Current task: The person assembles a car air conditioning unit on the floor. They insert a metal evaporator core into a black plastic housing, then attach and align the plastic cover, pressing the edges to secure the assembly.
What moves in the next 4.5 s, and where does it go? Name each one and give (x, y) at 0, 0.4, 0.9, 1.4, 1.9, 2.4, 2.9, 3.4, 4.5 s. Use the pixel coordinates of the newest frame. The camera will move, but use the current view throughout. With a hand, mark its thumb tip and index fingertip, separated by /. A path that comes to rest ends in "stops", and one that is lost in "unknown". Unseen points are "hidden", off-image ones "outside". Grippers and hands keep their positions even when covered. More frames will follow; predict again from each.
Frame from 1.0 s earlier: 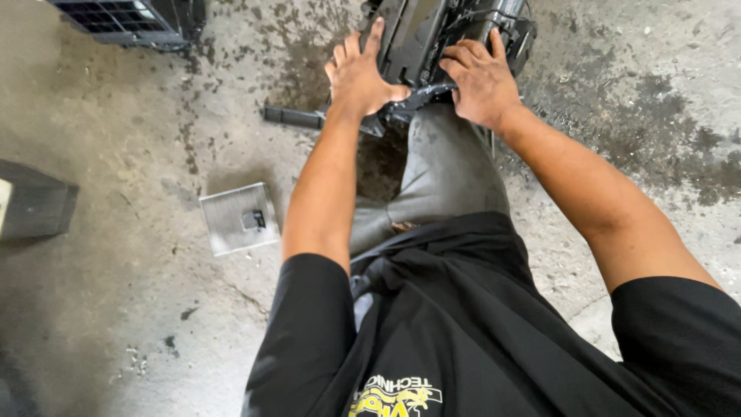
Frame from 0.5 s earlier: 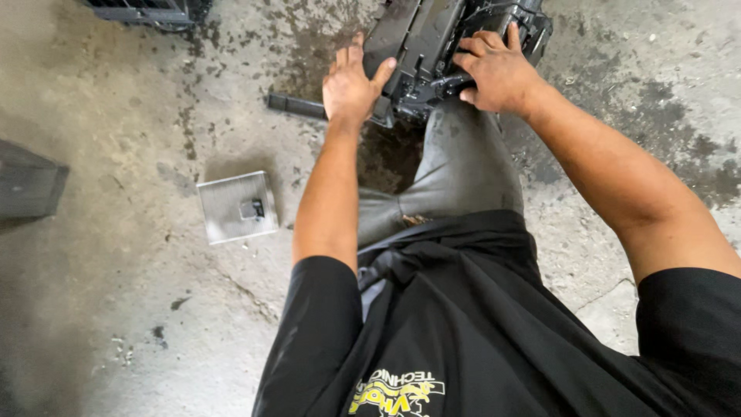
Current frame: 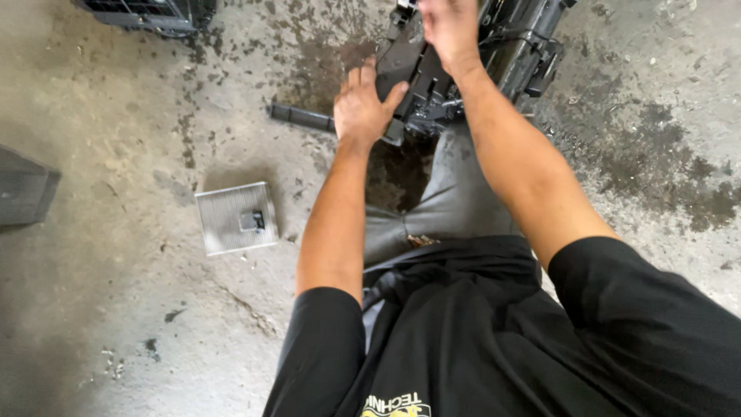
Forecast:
black plastic air conditioning housing: (465, 49) (473, 40) (474, 44) (490, 39) (473, 40) (473, 45) (473, 46) (476, 46) (435, 34)
left hand: (406, 85)/(369, 55) (407, 87)/(371, 62) (406, 89)/(369, 66) (440, 94)/(401, 72) (433, 88)/(396, 74) (443, 84)/(398, 78) (422, 88)/(384, 75) (380, 102)/(338, 91) (324, 77)/(317, 67)
right hand: outside/(412, 5) outside/(396, 18) outside (450, 1)/outside (448, 2)/(441, 2) (465, 3)/(453, 3) outside (560, 44)/(589, 17) (473, 33)/(475, 19)

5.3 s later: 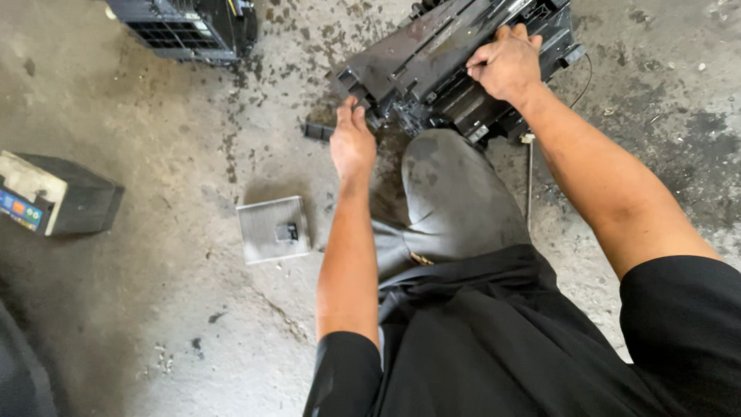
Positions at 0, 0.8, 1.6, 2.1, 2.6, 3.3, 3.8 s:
black plastic air conditioning housing: (457, 60) (466, 62) (470, 59) (466, 54) (447, 49) (427, 63) (381, 111)
left hand: (358, 108)/(353, 97) (357, 108)/(350, 98) (355, 107)/(348, 96) (349, 101)/(345, 91) (316, 40)/(311, 35) (407, 92)/(388, 76) (313, 245)/(304, 245)
right hand: (470, 74)/(469, 65) (512, 55)/(485, 43) (505, 65)/(486, 67) (510, 55)/(479, 34) (531, 55)/(539, 70) (482, 91)/(473, 61) (506, 32)/(514, 47)

